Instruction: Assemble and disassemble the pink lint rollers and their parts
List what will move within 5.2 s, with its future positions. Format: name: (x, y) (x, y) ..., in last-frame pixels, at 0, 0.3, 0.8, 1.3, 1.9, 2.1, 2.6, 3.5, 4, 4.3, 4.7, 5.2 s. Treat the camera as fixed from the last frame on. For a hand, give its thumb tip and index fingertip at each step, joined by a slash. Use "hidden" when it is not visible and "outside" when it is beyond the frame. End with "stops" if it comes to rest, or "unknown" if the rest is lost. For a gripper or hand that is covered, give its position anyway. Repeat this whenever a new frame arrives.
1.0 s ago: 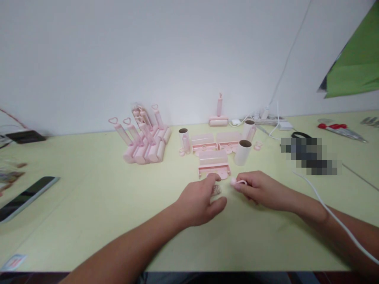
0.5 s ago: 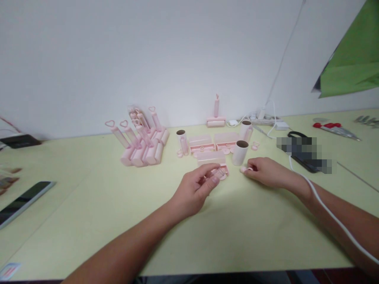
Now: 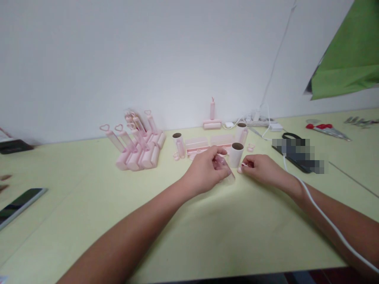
white lint roll with cardboard core: (236, 155) (236, 155) (236, 155) (236, 155) (236, 155) (236, 155) (236, 155) (236, 155) (232, 155) (239, 148) (234, 177) (185, 182)
translucent pink roller handle: (225, 166) (230, 159) (232, 160) (232, 162) (230, 166) stops
left hand: (227, 172)/(227, 156) (233, 165)/(234, 150) (234, 167)/(234, 149) (234, 164)/(232, 151) (194, 174)/(194, 176) (185, 169)/(186, 171) (184, 174)/(184, 174) (186, 176)/(185, 174) (186, 175)/(185, 173) (186, 175)/(185, 174) (202, 187)/(202, 168) (195, 192)/(192, 171)
right hand: (241, 168)/(247, 171) (240, 169)/(245, 171) (244, 176)/(241, 169) (240, 173)/(235, 170) (243, 171)/(244, 170) (244, 167)/(252, 172) (241, 190)/(249, 194) (241, 165)/(251, 171) (237, 159)/(232, 146) (247, 151)/(246, 146) (250, 167)/(246, 169) (223, 192)/(216, 184)

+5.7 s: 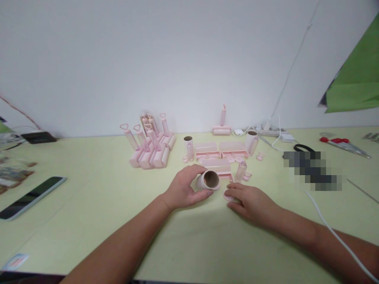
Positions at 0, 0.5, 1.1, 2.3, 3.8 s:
white lint roll with cardboard core: (208, 181) (214, 194) (216, 197) (224, 206) (244, 179)
round pink end cap: (231, 197) (234, 189) (230, 194) hidden hidden
left hand: (211, 193)/(209, 174) (221, 207)/(222, 188) (225, 211)/(224, 190) (233, 219)/(228, 212) (217, 193)/(214, 183)
right hand: (232, 202)/(228, 200) (239, 198)/(238, 197) (237, 204)/(234, 198) (232, 215)/(227, 202) (260, 173)/(255, 171)

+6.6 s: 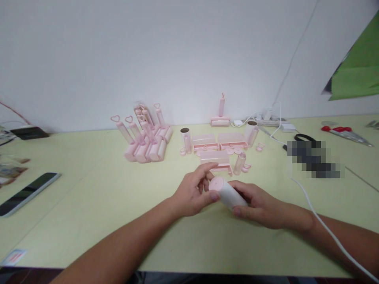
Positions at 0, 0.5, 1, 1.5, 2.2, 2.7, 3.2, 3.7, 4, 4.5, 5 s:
white lint roll with cardboard core: (230, 196) (233, 200) (234, 200) (240, 182) (238, 181) (237, 177) (237, 180) (244, 182) (242, 193) (240, 203) (242, 208)
round pink end cap: (217, 185) (230, 185) (233, 178) (243, 157) hidden hidden (243, 161) (251, 172) (242, 187) (232, 203) (235, 209)
pink roller frame: (218, 168) (218, 168) (209, 189) (207, 187) (221, 176) (219, 176) (222, 176) (230, 174) (227, 185) (220, 197) (223, 203)
left hand: (216, 192)/(216, 164) (209, 184)/(208, 174) (212, 190)/(208, 178) (202, 187)/(200, 187) (224, 175)/(227, 178) (224, 173)/(228, 174) (225, 177)/(228, 174) (230, 189)/(234, 173) (234, 197)/(232, 181) (238, 210)/(223, 200) (242, 222)/(223, 204)
right hand: (232, 215)/(222, 196) (237, 220)/(224, 196) (239, 218)/(222, 180) (245, 193)/(243, 157) (242, 190)/(242, 159) (239, 182)/(240, 160) (242, 186)/(243, 159) (254, 173)/(233, 167) (247, 191)/(231, 188) (231, 212)/(236, 207) (233, 222)/(240, 211)

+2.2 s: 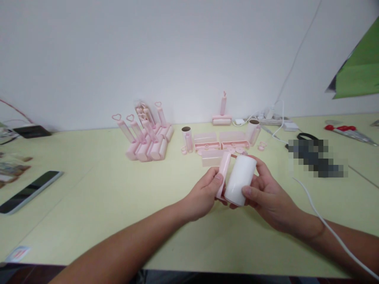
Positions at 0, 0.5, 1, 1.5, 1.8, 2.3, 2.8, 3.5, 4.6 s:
white lint roll with cardboard core: (240, 180) (239, 176) (239, 179) (246, 181) (244, 193) (242, 202) (244, 207) (241, 197) (235, 189)
round pink end cap: hidden hidden (245, 160) (253, 171) (244, 186) (234, 202) (237, 208) (232, 195) (225, 184)
pink roller frame: (223, 175) (221, 175) (224, 175) (233, 173) (234, 183) (225, 195) (232, 201) (232, 191) (220, 188)
left hand: (226, 174)/(229, 177) (226, 172)/(230, 173) (227, 176)/(230, 173) (232, 188)/(236, 172) (236, 196)/(234, 180) (240, 210)/(224, 199) (245, 222)/(225, 203) (236, 205)/(225, 191) (231, 195)/(226, 181)
right hand: (244, 190)/(245, 158) (241, 181)/(242, 159) (244, 185)/(245, 158) (256, 173)/(235, 166) (250, 190)/(233, 187) (233, 211)/(238, 206) (235, 221)/(242, 211) (232, 207)/(239, 200) (231, 202)/(232, 191)

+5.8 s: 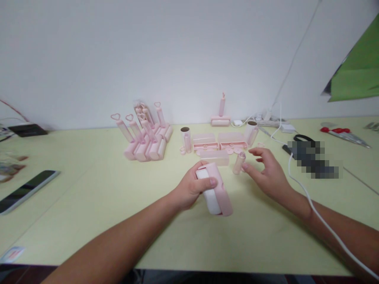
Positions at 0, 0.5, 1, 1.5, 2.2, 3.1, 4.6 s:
white lint roll with cardboard core: (209, 192) (201, 183) (202, 187) (202, 188) (206, 190) (198, 181) (191, 178)
translucent pink roller handle: (239, 163) (246, 166) (229, 193) (231, 195) (233, 199) (230, 184) (222, 178)
pink heart-shaped handle cap: (246, 167) (246, 167) (246, 167) (246, 167) (246, 167) (245, 167) (246, 177)
pink roller frame: (220, 189) (211, 184) (212, 190) (212, 190) (215, 193) (207, 182) (200, 179)
left hand: (218, 183)/(212, 170) (214, 172)/(210, 168) (217, 178)/(213, 169) (218, 179)/(211, 169) (222, 184)/(214, 173) (211, 169)/(204, 164) (205, 165)/(198, 161)
right hand: (244, 166)/(248, 154) (242, 173)/(240, 164) (237, 206)/(222, 193) (233, 203)/(225, 204) (232, 206)/(221, 199) (244, 169)/(241, 166) (241, 181)/(236, 179)

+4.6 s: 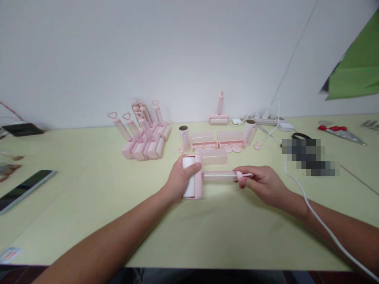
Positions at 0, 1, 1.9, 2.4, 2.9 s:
white lint roll with cardboard core: (189, 177) (191, 176) (212, 154) (209, 160) (210, 159)
translucent pink roller handle: (220, 177) (221, 175) (235, 164) stops
pink roller frame: (198, 177) (201, 176) (222, 157) (218, 163) (219, 161)
translucent pink roller cover: (213, 157) (213, 157) (200, 153) (196, 148) (200, 151)
left hand: (203, 164)/(196, 160) (205, 163)/(199, 161) (207, 173)/(206, 159) (192, 154)/(188, 148) (198, 162)/(194, 149)
right hand: (239, 179)/(234, 177) (239, 178)/(232, 173) (240, 174)/(236, 167) stops

